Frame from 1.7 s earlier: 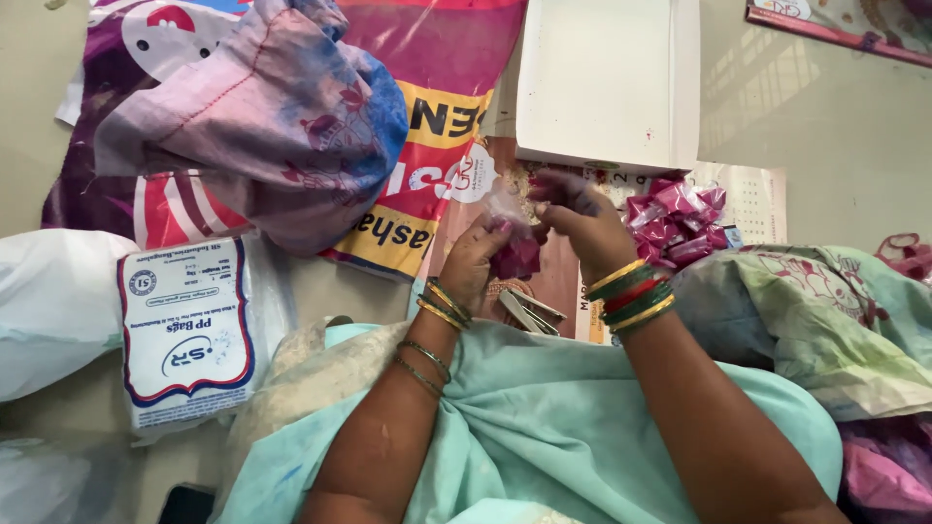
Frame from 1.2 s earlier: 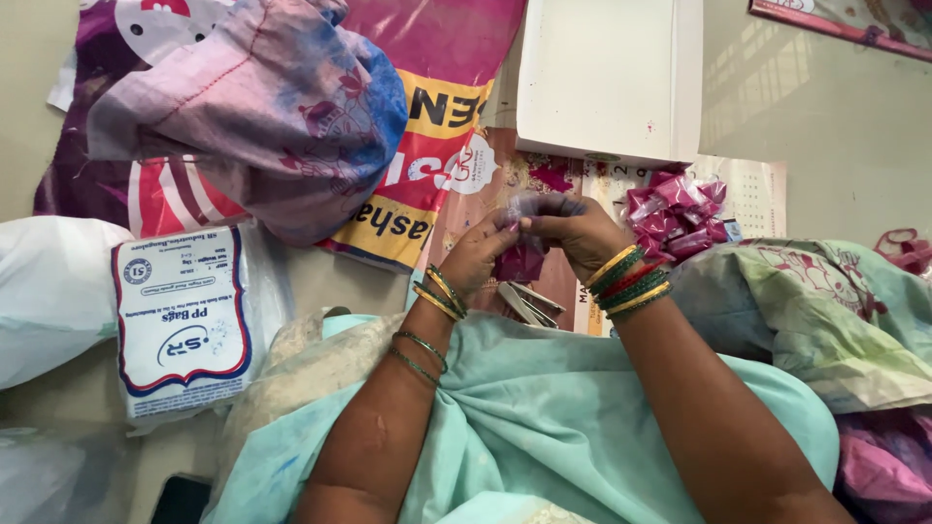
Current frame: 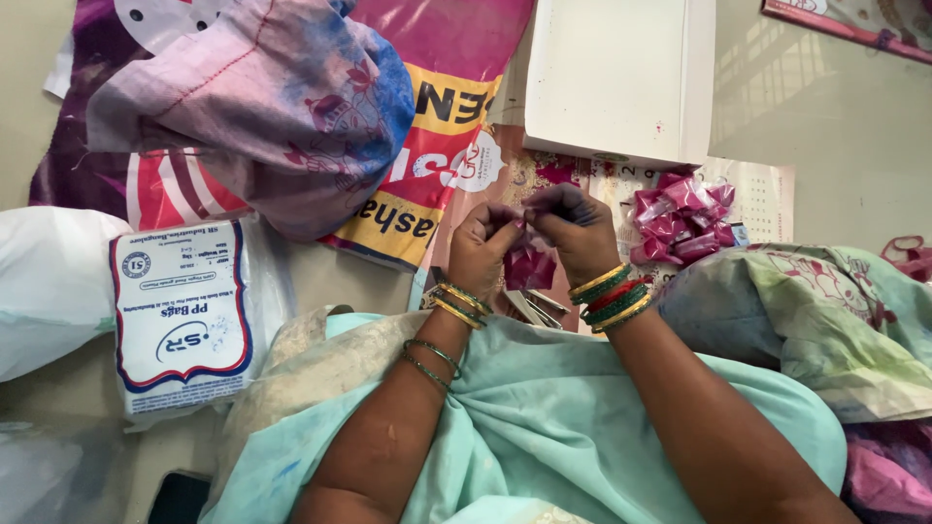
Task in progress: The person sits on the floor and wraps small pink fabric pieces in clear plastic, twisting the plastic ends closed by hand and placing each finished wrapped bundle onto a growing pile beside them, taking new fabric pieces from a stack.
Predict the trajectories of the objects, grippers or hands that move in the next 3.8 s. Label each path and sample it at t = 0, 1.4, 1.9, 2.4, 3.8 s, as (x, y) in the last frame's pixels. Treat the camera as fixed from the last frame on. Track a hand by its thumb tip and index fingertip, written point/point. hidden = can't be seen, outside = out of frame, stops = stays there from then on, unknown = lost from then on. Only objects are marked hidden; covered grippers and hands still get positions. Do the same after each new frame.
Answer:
small clear packet with magenta contents: (527, 259) (519, 254) (519, 250) (524, 247) (518, 241)

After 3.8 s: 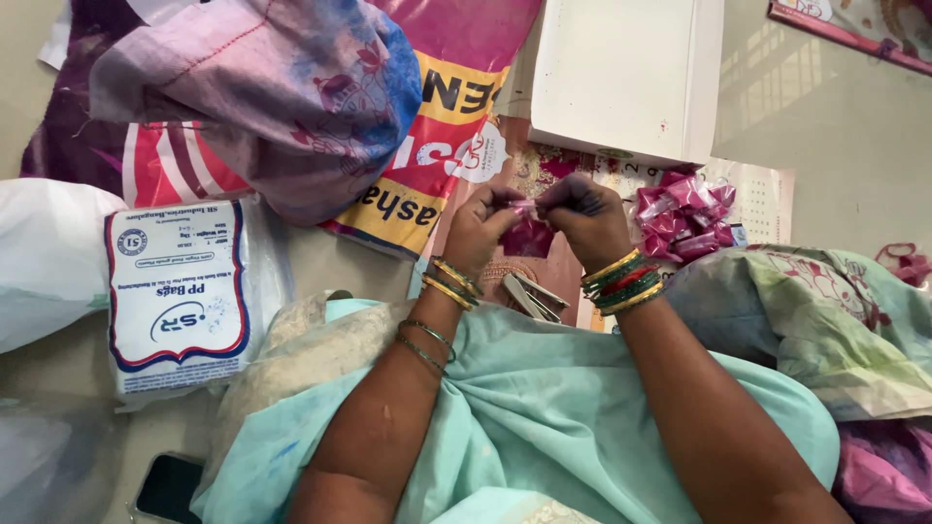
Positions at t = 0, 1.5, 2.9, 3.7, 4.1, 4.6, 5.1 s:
small clear packet with magenta contents: (526, 233) (519, 233) (510, 228) (520, 219) (523, 229) (501, 235) (512, 265)
left hand: (517, 209)/(519, 199) (517, 212)/(522, 210) (504, 204)/(504, 204) (515, 201)/(513, 201) (516, 214)/(513, 207) (484, 223)/(490, 217) (497, 241)/(499, 238)
right hand: (549, 213)/(546, 202) (533, 213)/(536, 203) (536, 221)/(519, 209) (530, 207)/(536, 200) (533, 217)/(535, 212) (546, 194)/(528, 211) (513, 243)/(519, 238)

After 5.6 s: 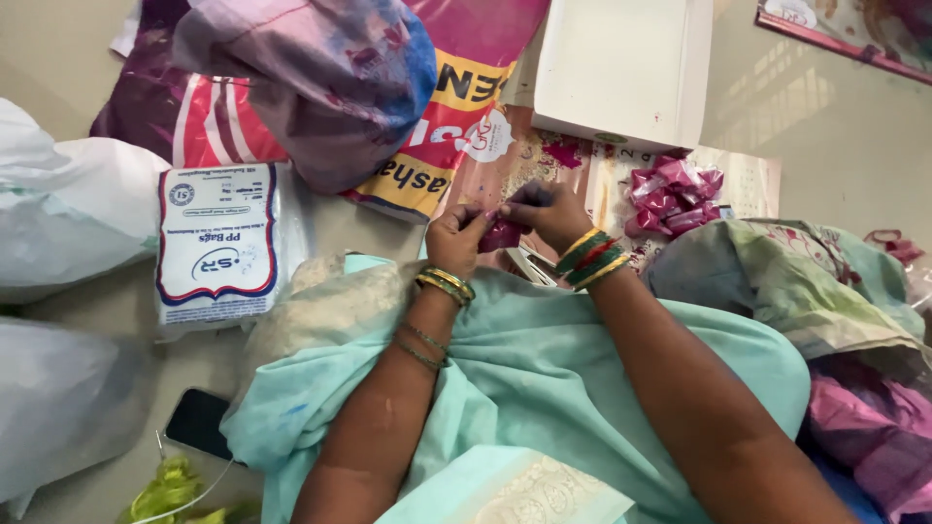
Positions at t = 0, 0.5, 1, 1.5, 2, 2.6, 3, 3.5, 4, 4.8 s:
metal stapler: (532, 266) (528, 249) (550, 197) (532, 196) (529, 195) (539, 198) (537, 203) (535, 208) (541, 209) (541, 226)
left hand: (487, 212)/(487, 212) (492, 211)/(485, 210) (506, 223)/(500, 218) (513, 219)/(504, 218) (510, 224)/(500, 221) (529, 242)/(513, 208) (530, 246)/(520, 220) (533, 244)/(517, 224) (531, 247)/(521, 223) (505, 228)/(505, 216)
right hand: (505, 209)/(508, 208) (516, 245)/(538, 236) (557, 169)/(552, 175) (552, 152)/(543, 173) (553, 149)/(539, 181) (573, 148)/(557, 182) (559, 156)/(551, 185) (556, 157)/(546, 187) (562, 158)/(550, 190) (532, 229)/(549, 233)

